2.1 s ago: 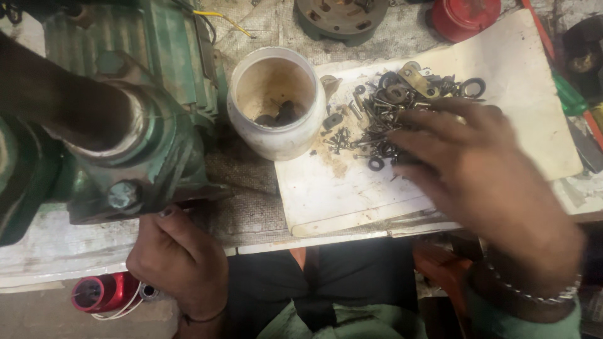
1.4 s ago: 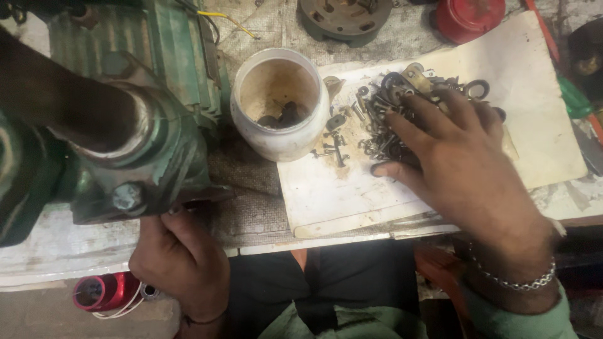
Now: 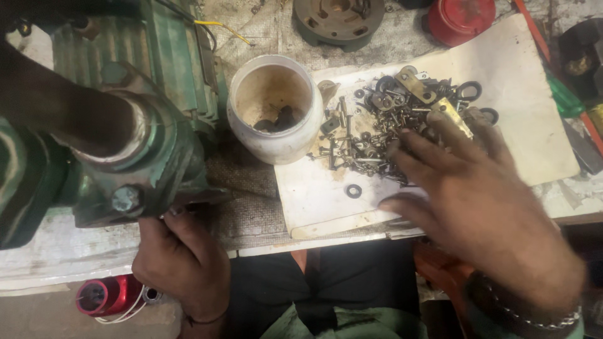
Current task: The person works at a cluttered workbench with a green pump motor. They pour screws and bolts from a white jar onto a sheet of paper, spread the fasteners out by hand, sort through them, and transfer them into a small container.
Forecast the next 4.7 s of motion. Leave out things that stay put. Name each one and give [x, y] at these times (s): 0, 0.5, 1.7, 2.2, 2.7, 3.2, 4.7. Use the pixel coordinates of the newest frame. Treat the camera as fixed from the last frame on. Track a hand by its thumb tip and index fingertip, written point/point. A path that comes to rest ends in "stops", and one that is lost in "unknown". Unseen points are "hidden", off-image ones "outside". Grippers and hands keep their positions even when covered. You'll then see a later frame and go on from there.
pile of screws, bolts and washers: [400, 124] [399, 127] [403, 126] [397, 131] [402, 125] [389, 128] [382, 132]
right hand: [387, 210]/[393, 153] [416, 195]/[420, 158] [372, 211]/[373, 154] [417, 184]/[435, 122] [361, 229]/[362, 157] [382, 178]/[403, 126] [422, 166]/[407, 141]

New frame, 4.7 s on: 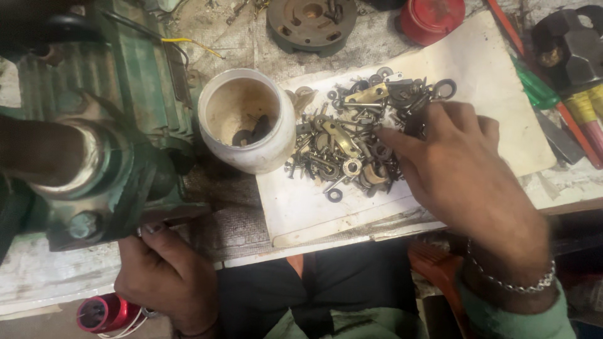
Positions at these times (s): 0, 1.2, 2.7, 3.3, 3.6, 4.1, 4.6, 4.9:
left hand: [147, 221]/[153, 209] [148, 221]/[157, 209] [141, 229]/[163, 237] [141, 225]/[163, 242] [142, 227]/[164, 240] [141, 226]/[162, 242] [141, 225]/[163, 240] [141, 225]/[164, 235]
right hand: [406, 165]/[391, 141] [447, 148]/[440, 122] [429, 124]/[437, 102] [429, 152]/[423, 131] [437, 156]/[434, 133] [435, 137]/[439, 115] [411, 145]/[390, 106] [410, 198]/[376, 152]

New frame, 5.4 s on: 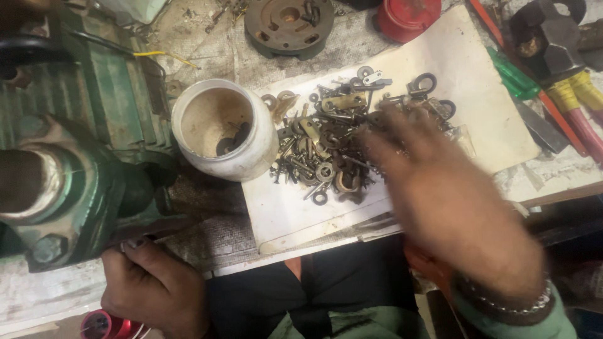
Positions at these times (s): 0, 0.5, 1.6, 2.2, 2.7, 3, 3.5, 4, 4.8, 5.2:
pile of screws, bolts and washers: [347, 134] [358, 128] [348, 128] [356, 127] [353, 126] [351, 123] [352, 114] [363, 118] [335, 133] [348, 122]
left hand: [128, 239]/[153, 252] [128, 237]/[153, 243] [334, 188]/[329, 151] [342, 200]/[334, 156] [344, 198]/[332, 155] [333, 190]/[335, 160] [371, 177]/[368, 133] [362, 168]/[357, 112] [270, 203]/[180, 148] [303, 243]/[247, 203]
right hand: [393, 178]/[369, 130] [322, 203]/[327, 150] [399, 134]/[377, 104] [441, 102]/[444, 81] [496, 99]/[500, 72] [445, 143]/[440, 113] [403, 126]/[406, 112] [435, 108]/[440, 90] [379, 95]/[350, 72] [366, 65]/[352, 65]

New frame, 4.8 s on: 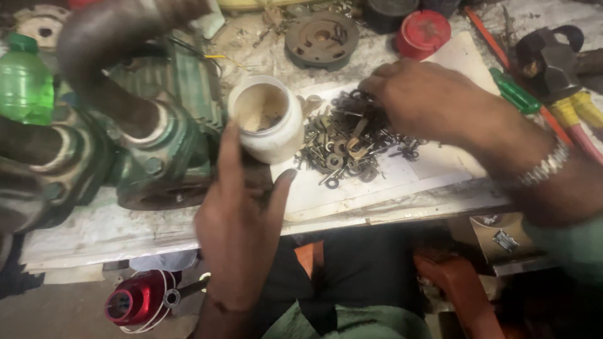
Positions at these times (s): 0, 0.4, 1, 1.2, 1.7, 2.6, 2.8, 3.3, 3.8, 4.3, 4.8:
white plastic jar: [266, 119] [266, 119] [266, 119] [266, 119] [266, 119] [260, 120] [223, 180] [258, 205] [296, 151] [328, 127] [317, 114]
stained sheet of paper: [396, 146] [396, 146] [404, 148] [410, 142] [400, 137] [401, 125] [385, 129] [366, 118] [405, 45] [422, 37] [400, 27]
pile of screws, bolts and washers: [353, 137] [366, 131] [366, 131] [370, 130] [357, 134] [348, 128] [342, 135] [342, 112] [385, 28] [402, 35] [382, 40]
left hand: [293, 180]/[230, 126] [317, 223]/[273, 183] [302, 218]/[286, 202] [306, 197]/[289, 189] [307, 181]/[284, 188] [287, 168]/[254, 155] [258, 232]/[229, 198] [282, 231]/[245, 213] [331, 157]/[268, 119] [375, 110]/[295, 33] [355, 101]/[268, 38]
right hand: [393, 103]/[369, 84] [385, 81]/[373, 81] [382, 74]/[374, 70] [386, 74]/[381, 69] [423, 197]/[402, 112] [412, 166]/[415, 138] [414, 149]/[405, 132] [420, 104]/[415, 99] [492, 48]/[479, 32] [420, 258]/[415, 250] [426, 267]/[420, 261]

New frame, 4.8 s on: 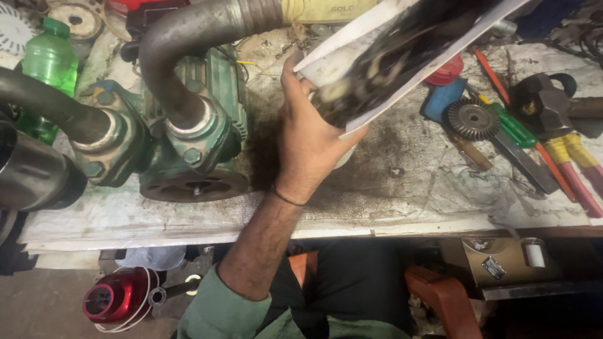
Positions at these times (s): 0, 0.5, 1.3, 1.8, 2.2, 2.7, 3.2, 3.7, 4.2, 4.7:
white plastic jar: [332, 127] [328, 123] [325, 118] [329, 117] [334, 115] [330, 121] [331, 118] [310, 159] [312, 160] [315, 161]
stained sheet of paper: [410, 57] [401, 51] [401, 55] [407, 56] [421, 51] [422, 46] [469, 52] [482, 111] [405, 123] [405, 123]
pile of screws, bolts and washers: [391, 66] [332, 110] [331, 112] [334, 113] [336, 112] [332, 116] [332, 115] [310, 162] [317, 158] [327, 163]
left hand: [369, 119]/[296, 52] [359, 114]/[300, 63] [366, 112]/[282, 63] [365, 121]/[295, 79] [367, 116]/[305, 83] [368, 123]/[296, 73] [365, 120]/[301, 67] [349, 164]/[274, 123] [354, 176]/[273, 132] [357, 179]/[276, 132]
right hand: [415, 287]/[409, 281] [414, 287]/[407, 275] [413, 287]/[405, 271] [413, 280]/[403, 269] [416, 287]/[403, 272] [409, 300]/[406, 274] [405, 284]/[399, 262] [483, 190]/[473, 164] [384, 66]/[369, 58] [311, 34]/[302, 20]

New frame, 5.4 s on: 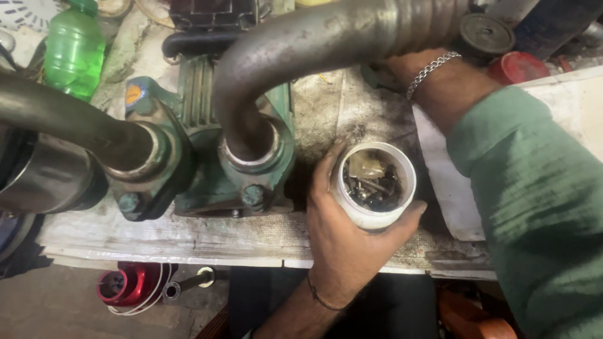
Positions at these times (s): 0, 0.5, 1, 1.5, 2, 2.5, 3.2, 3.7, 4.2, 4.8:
white plastic jar: [374, 186] [372, 186] [369, 180] [365, 178] [361, 176] [362, 178] [363, 176] [355, 182] [350, 176] [351, 170]
stained sheet of paper: [499, 151] [499, 151] [499, 151] outside outside stops
pile of screws, bolts and washers: [374, 180] [372, 180] [369, 174] [365, 171] [361, 169] [362, 170] [362, 168] hidden hidden hidden
red jar lid: [518, 70] [518, 70] [518, 70] [518, 70] [518, 70] [518, 70] [526, 68] [382, 178] [376, 175] [373, 168]
left hand: [419, 210]/[332, 150] [418, 207]/[330, 150] [413, 203]/[328, 147] [408, 202]/[323, 149] [404, 204]/[319, 147] [399, 202]/[322, 150] [397, 200]/[321, 152] [406, 199]/[311, 142] [395, 192]/[315, 141] [396, 190]/[313, 138]
right hand: [353, 24]/[342, 12] [397, 156]/[373, 130] [541, 212]/[533, 153] outside outside [520, 166]/[540, 148] [471, 52]/[503, 13] [361, 203]/[336, 145] [349, 197]/[346, 143] [349, 207]/[396, 147]

